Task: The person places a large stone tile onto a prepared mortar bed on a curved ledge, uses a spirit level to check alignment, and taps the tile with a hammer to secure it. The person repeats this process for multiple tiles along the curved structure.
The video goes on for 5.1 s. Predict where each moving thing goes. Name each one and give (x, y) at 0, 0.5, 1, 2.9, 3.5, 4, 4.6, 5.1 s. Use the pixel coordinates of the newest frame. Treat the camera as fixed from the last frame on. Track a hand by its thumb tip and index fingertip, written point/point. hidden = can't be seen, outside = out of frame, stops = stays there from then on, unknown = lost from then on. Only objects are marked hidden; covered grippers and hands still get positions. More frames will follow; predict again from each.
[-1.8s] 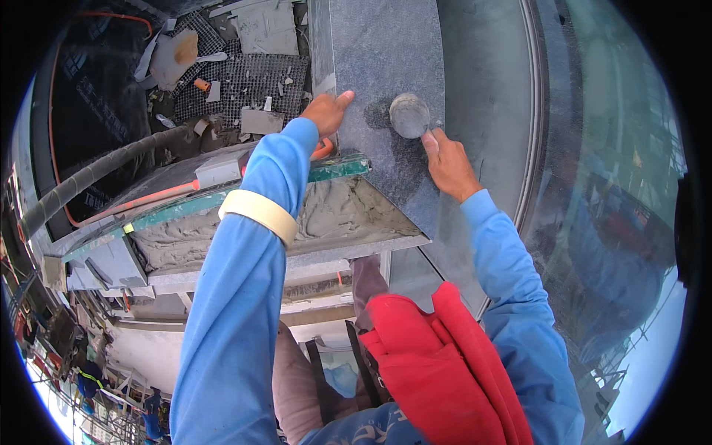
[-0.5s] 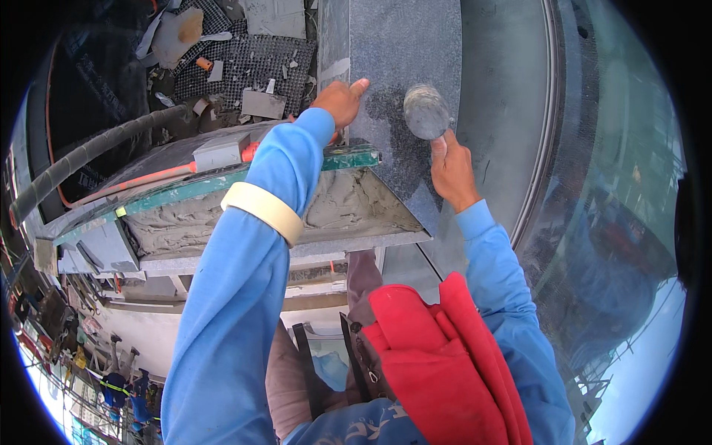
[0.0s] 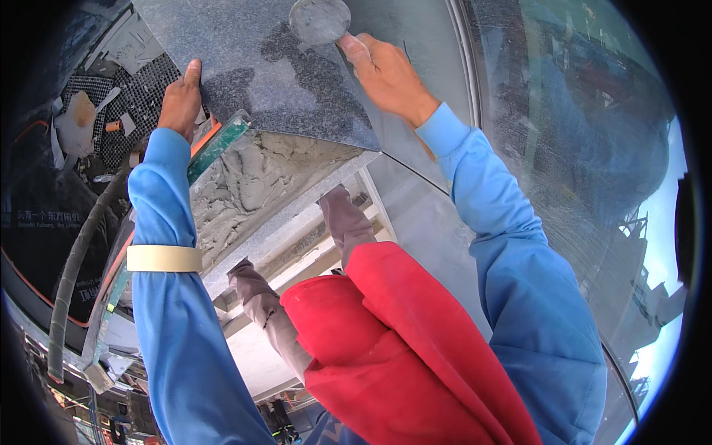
rubber mallet with wooden handle: (343, 42) (296, 68) (305, 66) hidden hidden outside outside outside
left hand: (195, 60)/(197, 77) (186, 64)/(185, 83) (186, 64)/(189, 82) (147, 341)/(143, 341) (159, 351)/(157, 348) (135, 319)/(134, 329) (132, 318)/(125, 326) (141, 337)/(145, 341)
right hand: (341, 43)/(356, 64) (299, 64)/(317, 81) (316, 71)/(329, 85) unknown

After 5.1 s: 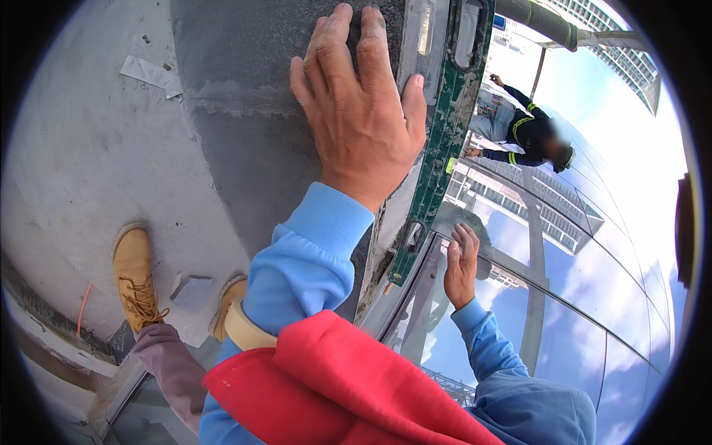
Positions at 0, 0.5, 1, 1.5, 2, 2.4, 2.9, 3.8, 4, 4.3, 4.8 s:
rubber mallet with wooden handle: (408, 255) (408, 255) (408, 255) (408, 255) (408, 255) (408, 255) (408, 255) (408, 255) (410, 257) (407, 279) (400, 277)
long green spirit level: (444, 150) (444, 150) (444, 150) (449, 46) (452, 30) (408, 24) stops
left hand: (419, 78)/(387, 17) (424, 76)/(384, 18) (372, 64)/(313, 7) (343, 56)/(287, 7) (314, 20)/outside (377, 286)/(391, 272) (374, 250)/(382, 244) (386, 251)/(390, 238) (387, 283)/(396, 267) (376, 284)/(377, 274) (374, 287)/(372, 283)
right hand: (455, 243)/(456, 225) (444, 226)/(449, 209) (394, 251)/(405, 237) (396, 216)/(410, 196) (395, 203)/(407, 182) (395, 279)/(398, 275) (388, 264)/(393, 268) (389, 266)/(392, 268) (389, 274)/(388, 278) (387, 299)/(376, 305) (382, 299)/(370, 306)

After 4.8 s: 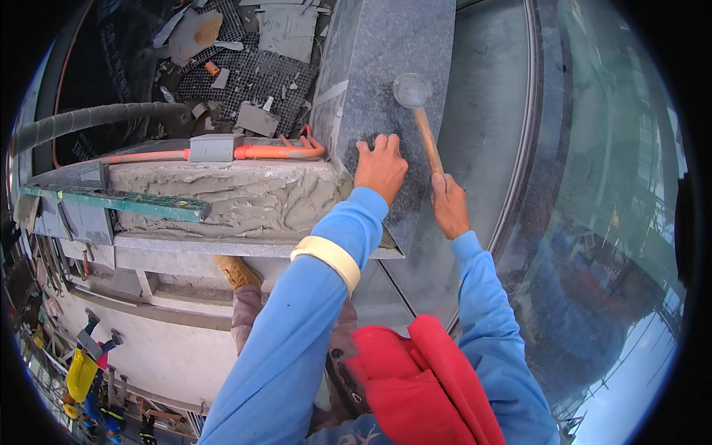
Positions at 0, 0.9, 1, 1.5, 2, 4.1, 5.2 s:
rubber mallet with wooden handle: (423, 125) (426, 129) (423, 136) (417, 138) (421, 141) (425, 146) (441, 29)
left hand: (393, 166)/(390, 161) (402, 169)/(398, 157) (402, 169)/(400, 156) (395, 171)/(395, 162) (388, 169)/(391, 145) (391, 175)/(393, 161) (392, 178)/(416, 120)
right hand: (435, 174)/(435, 188) (443, 170)/(439, 182) (442, 171)/(439, 182) (434, 180)/(438, 192) (432, 185)/(437, 198) (436, 181)/(439, 194) (448, 67)/(447, 84)

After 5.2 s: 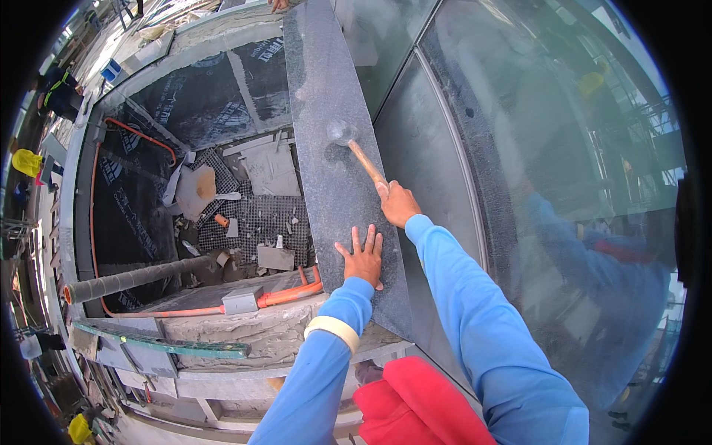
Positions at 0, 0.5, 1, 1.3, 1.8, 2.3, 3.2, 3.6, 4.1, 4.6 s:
rubber mallet with wooden handle: (359, 155) (361, 149) (364, 161) (364, 167) (365, 168) (358, 159) (363, 177) stops
long green spirit level: (145, 344) (145, 344) (145, 344) (145, 344) (145, 344) (145, 344) (154, 341) (233, 328) (208, 306) (168, 300)
right hand: (380, 183)/(389, 193) (380, 181)/(390, 191) (382, 189)/(392, 200) (380, 195)/(391, 205) (384, 201)/(396, 210) (368, 198)/(383, 183) (244, 353)/(235, 340) (278, 326)/(275, 310) (287, 314)/(283, 302) (285, 321)/(282, 300)

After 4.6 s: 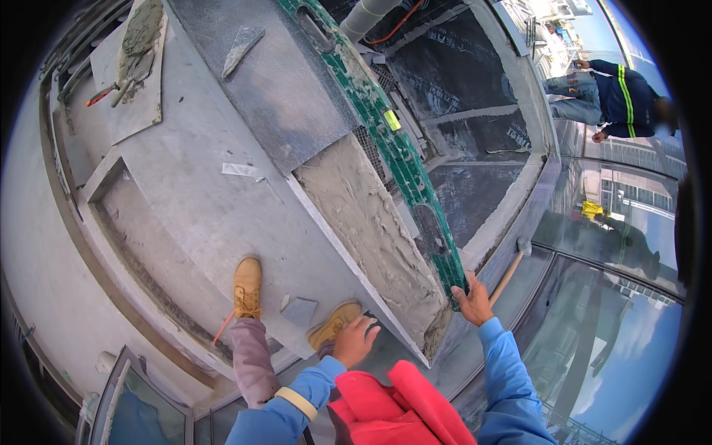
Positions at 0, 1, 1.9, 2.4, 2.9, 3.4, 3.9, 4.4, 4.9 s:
long green spirit level: (387, 128) (486, 305) (493, 75) (404, 189) (410, 199) (426, 193) (426, 193) (426, 193) (392, 164)
right hand: (454, 288)/(460, 274) (466, 415)/(474, 401) (484, 328)/(499, 311) (456, 331)/(466, 321) (456, 309)/(464, 300) (472, 313)/(483, 296) (456, 341)/(459, 324) (442, 318)/(447, 296) (430, 252)/(443, 245)

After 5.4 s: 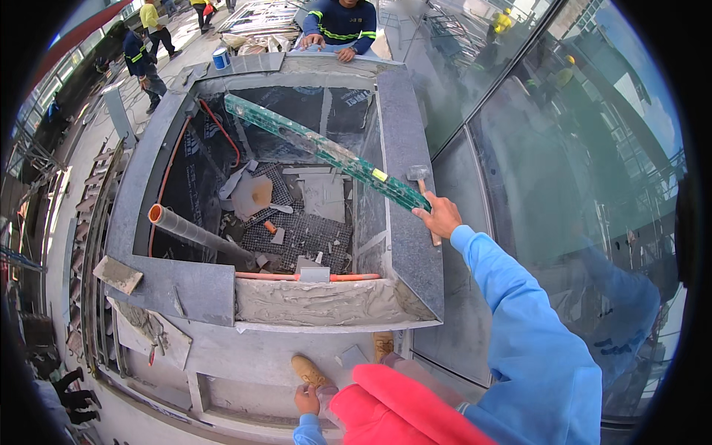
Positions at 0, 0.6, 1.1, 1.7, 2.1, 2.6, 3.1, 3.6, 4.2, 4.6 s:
long green spirit level: (345, 159) (359, 89) (335, 62) stops
left hand: (311, 386)/(307, 385) (320, 412)/(316, 414) (275, 358)/(268, 353) (300, 320)/(285, 305) (301, 316)/(283, 302) (303, 312)/(283, 299) (299, 308)/(287, 295) (320, 193)/(313, 178) (313, 184)/(300, 171) (309, 187)/(297, 178)
right hand: (415, 210)/(425, 203) (408, 116)/(416, 113) (420, 241)/(420, 225) (442, 249)/(449, 237) (439, 243)/(450, 233) (442, 238)/(452, 228) (437, 239)/(448, 228) stops

